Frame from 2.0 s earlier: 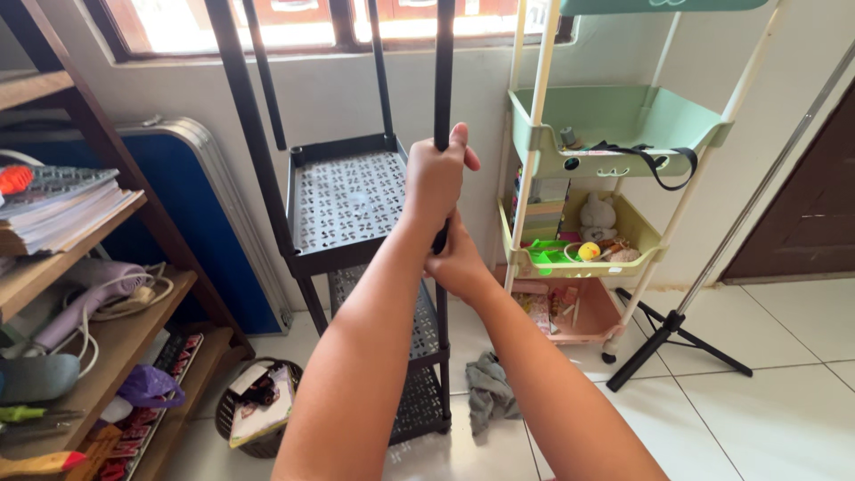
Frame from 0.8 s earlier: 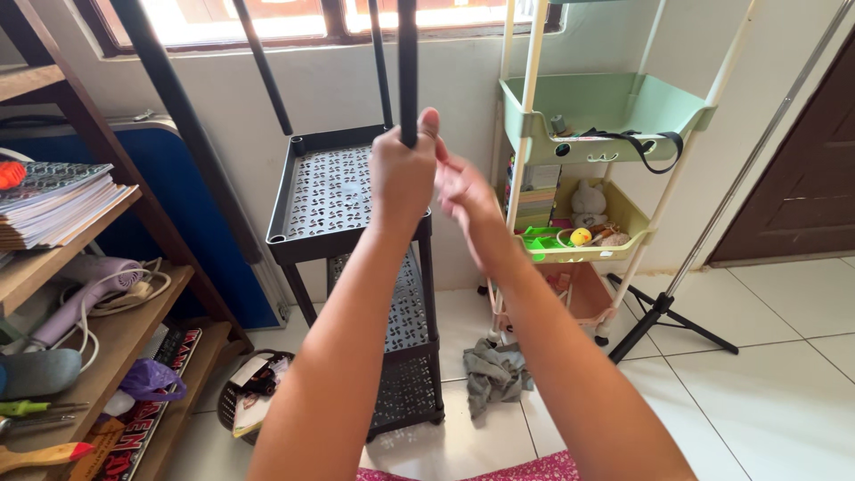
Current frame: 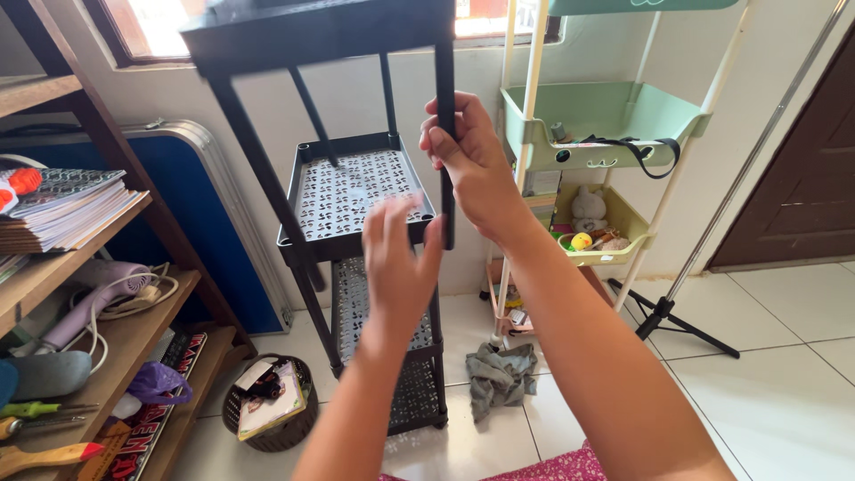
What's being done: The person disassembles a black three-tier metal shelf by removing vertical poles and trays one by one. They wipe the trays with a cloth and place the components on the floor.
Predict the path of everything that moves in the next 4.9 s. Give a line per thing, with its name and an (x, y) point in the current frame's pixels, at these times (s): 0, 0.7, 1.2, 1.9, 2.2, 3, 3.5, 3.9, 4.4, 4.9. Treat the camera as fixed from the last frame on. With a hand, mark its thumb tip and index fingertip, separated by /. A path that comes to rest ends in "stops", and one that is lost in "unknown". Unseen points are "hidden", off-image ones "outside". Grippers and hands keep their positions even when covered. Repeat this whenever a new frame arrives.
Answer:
black three-tier shelf cart: (361, 281) (361, 281) (368, 287) (351, 260) (367, 246) (381, 249) stops
black perforated tray: (321, 24) (353, 13) hidden hidden hidden (413, 49) (451, 162) (443, 240) (513, 383) (487, 397)
black shelf pole: (307, 104) (330, 71) (298, 59) (287, 65) (293, 56) hidden hidden hidden (447, 262) (446, 294)
black shelf pole: (270, 180) (268, 140) (259, 131) (277, 125) (293, 117) (328, 199) (382, 305) (394, 328) (403, 344) (406, 381)
left hand: (435, 228)/(417, 208) (326, 326)/(297, 315) (342, 382)/(339, 336) (400, 333)/(378, 306) (429, 308)/(408, 281) (290, 263)/(306, 247) (330, 257)/(367, 236) (405, 393)/(403, 339) (418, 430)/(413, 399) (410, 439)/(403, 410)
right hand: (430, 132)/(430, 108) (442, 119)/(445, 96) (446, 102)/(447, 77) (457, 95)/(461, 70) (460, 101)/(464, 77) (493, 179)/(499, 152) (517, 297)/(519, 272) (537, 343)/(534, 318) (549, 379)/(534, 370) (567, 383)/(528, 376)

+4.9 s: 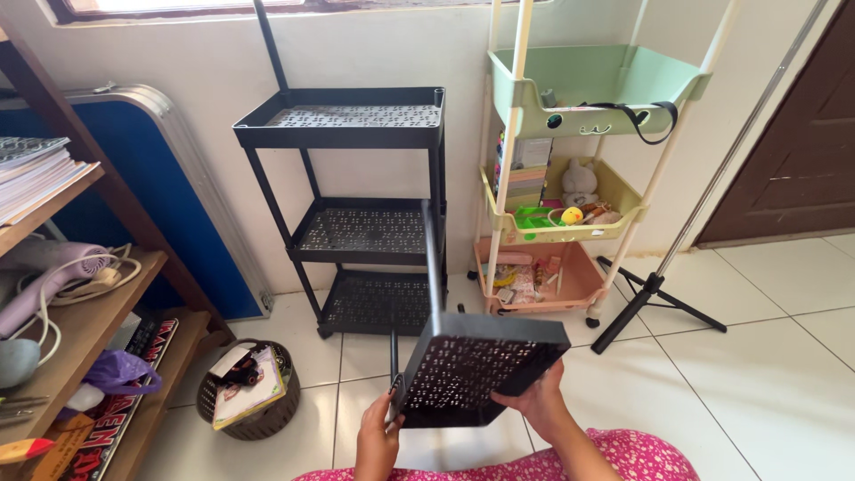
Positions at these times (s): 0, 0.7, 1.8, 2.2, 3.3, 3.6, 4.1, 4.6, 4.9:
black perforated tray: (478, 370) (466, 369) (461, 387) (475, 391) stops
black shelf pole: (433, 267) (406, 279) (393, 303) (411, 310) stops
black shelf pole: (394, 358) hidden (414, 330) hidden hidden hidden hidden hidden hidden
left hand: (400, 416)/(392, 388) (407, 407)/(407, 383) (410, 349)/(420, 355) (408, 355)/(422, 341) (423, 346)/(420, 337) (411, 341)/(423, 331) (422, 344)/(418, 333) stops
right hand: (560, 352)/(518, 348) (536, 349)/(518, 344) (525, 351)/(526, 342) (433, 408)/(454, 378) (419, 421)/(458, 376) stops

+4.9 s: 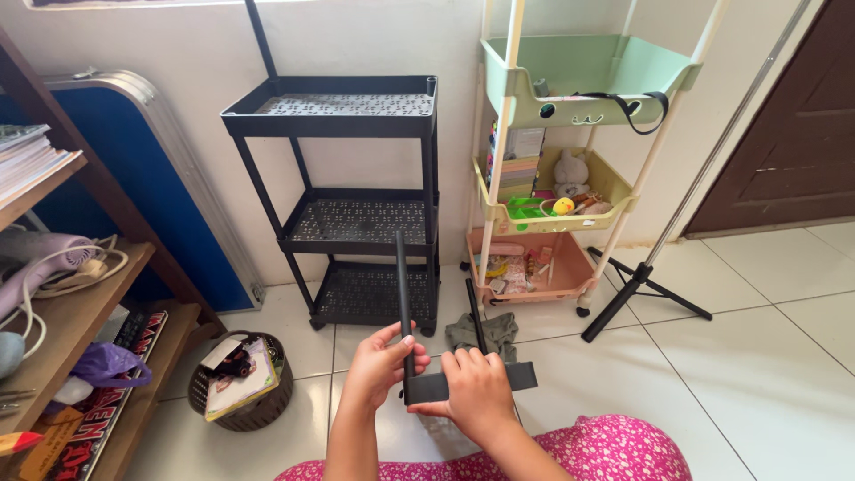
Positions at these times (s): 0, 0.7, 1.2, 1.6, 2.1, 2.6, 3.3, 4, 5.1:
black perforated tray: (469, 382) (469, 381) (468, 381) (468, 381) (469, 384) (468, 382) (469, 383) (476, 381) (494, 414)
black shelf pole: (403, 303) (405, 302) (401, 302) (402, 302) (403, 303) (402, 303) (402, 303) (358, 318) (368, 347)
black shelf pole: hidden hidden hidden hidden hidden hidden hidden (411, 341) (376, 357)
left hand: (411, 339)/(413, 324) (414, 334)/(412, 320) (405, 339)/(416, 320) (416, 339)/(409, 320) (406, 347)/(409, 322) (417, 344)/(402, 325) (406, 339)/(413, 326) (384, 339)/(381, 336) (384, 367)/(386, 364)
right hand: (409, 412)/(450, 370) (411, 410)/(444, 370) (410, 413)/(443, 370) (410, 412)/(443, 370) (412, 414)/(444, 373) (411, 414)/(445, 372) (410, 414)/(445, 372) (424, 409)/(453, 369) (575, 432)/(574, 367)

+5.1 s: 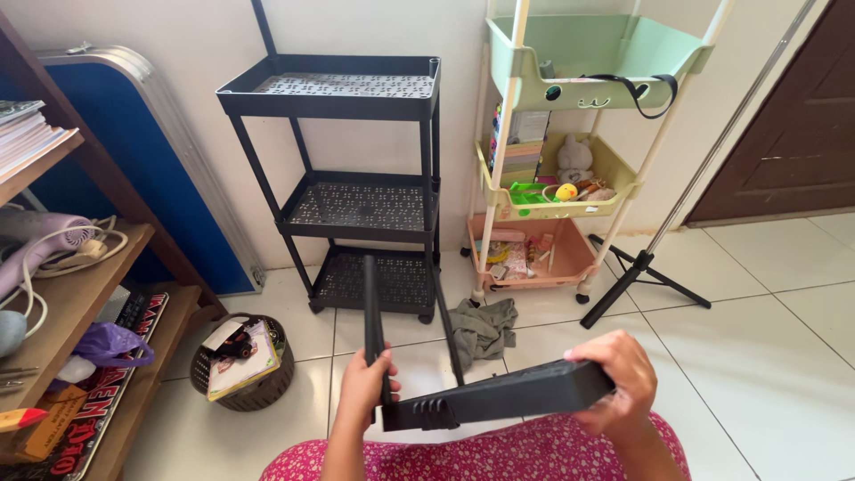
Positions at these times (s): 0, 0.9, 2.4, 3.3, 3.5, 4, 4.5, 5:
black perforated tray: (497, 397) (443, 363) (446, 361) (458, 355) stops
black shelf pole: (371, 331) (326, 344) (349, 344) (356, 342) (351, 352) (359, 344) (351, 355) (373, 332)
black shelf pole: (381, 341) (329, 324) (353, 321) (360, 320) (359, 332) (360, 323) (358, 327) (366, 309)
left hand: (387, 351)/(389, 348) (351, 356)/(346, 348) (369, 363)/(362, 350) (374, 368)/(367, 353) (373, 371)/(371, 355) (378, 366)/(372, 361) (375, 369)/(372, 352) (381, 359)/(370, 351)
right hand: (577, 414)/(577, 353) (500, 359)/(511, 338) (482, 370)/(494, 344) (456, 394)/(427, 371) (456, 395)/(428, 372) (453, 392)/(430, 371) stops

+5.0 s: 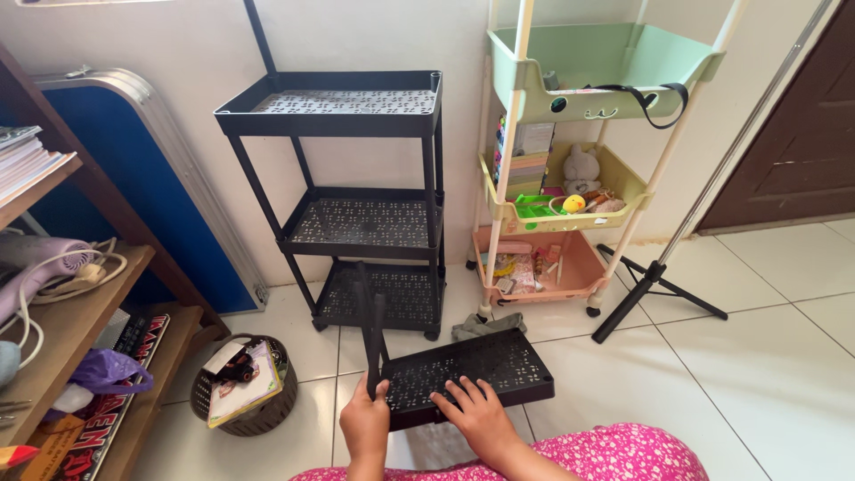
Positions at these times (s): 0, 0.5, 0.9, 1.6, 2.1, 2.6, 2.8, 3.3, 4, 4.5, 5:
black shelf pole: (375, 354) (367, 354) (370, 347) (365, 342) (362, 331) (384, 328) (377, 329) (382, 320) (392, 322) (387, 326) (345, 350)
black shelf pole: (367, 330) (366, 320) (365, 317) (376, 319) (369, 324) (363, 326) (365, 324) (376, 319) (374, 317) (372, 321) (390, 299)
left hand: (383, 383)/(373, 374) (379, 386)/(381, 365) (384, 378)/(374, 371) (387, 362)/(374, 356) (386, 350)/(389, 362) (389, 359)/(369, 361) (386, 359)/(374, 358) (391, 345)/(387, 343) (396, 349)/(378, 355) (394, 363)/(380, 362) (365, 361)/(361, 374)
right hand: (459, 413)/(435, 392) (461, 411)/(436, 390) (459, 411)/(436, 389) (460, 411)/(435, 389) (463, 415)/(435, 392) (466, 418)/(435, 390) (468, 417)/(437, 391) (459, 413)/(440, 386) (464, 411)/(439, 384) (464, 410)/(439, 385) (455, 397)/(440, 366)

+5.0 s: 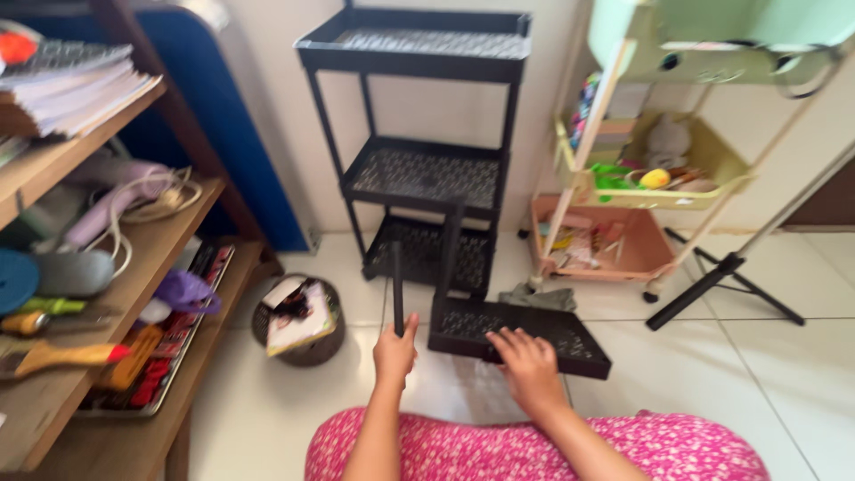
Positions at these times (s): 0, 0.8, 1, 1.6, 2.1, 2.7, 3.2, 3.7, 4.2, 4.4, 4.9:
black perforated tray: (518, 337) (507, 332) (507, 331) (513, 334) (527, 335) (516, 328) (519, 336) (522, 341) (521, 340) (520, 341) (516, 364)
black shelf pole: (398, 305) (362, 344) stops
black shelf pole: (448, 261) (453, 267) (452, 266) (455, 265) (462, 269) (457, 263) (454, 274) (453, 278) (448, 271) (465, 224) (450, 278)
left hand: (414, 318)/(407, 331) (368, 357)/(355, 354) (364, 355)/(351, 352) (428, 326)/(448, 331) (440, 338)/(455, 338) (438, 333)/(453, 334) (438, 338)/(454, 340) (437, 341)/(454, 344) (439, 343)/(455, 345) (440, 348)/(454, 353) (437, 380)/(434, 384)
right hand: (503, 367)/(493, 334) (498, 367)/(488, 334) (497, 365)/(486, 334) (495, 369)/(490, 332) (435, 295)/(451, 296) (440, 294)/(448, 297) (435, 295)/(448, 312) (436, 296)/(438, 311) (432, 285)/(438, 301) (443, 247)/(455, 268) (448, 299)/(444, 292)

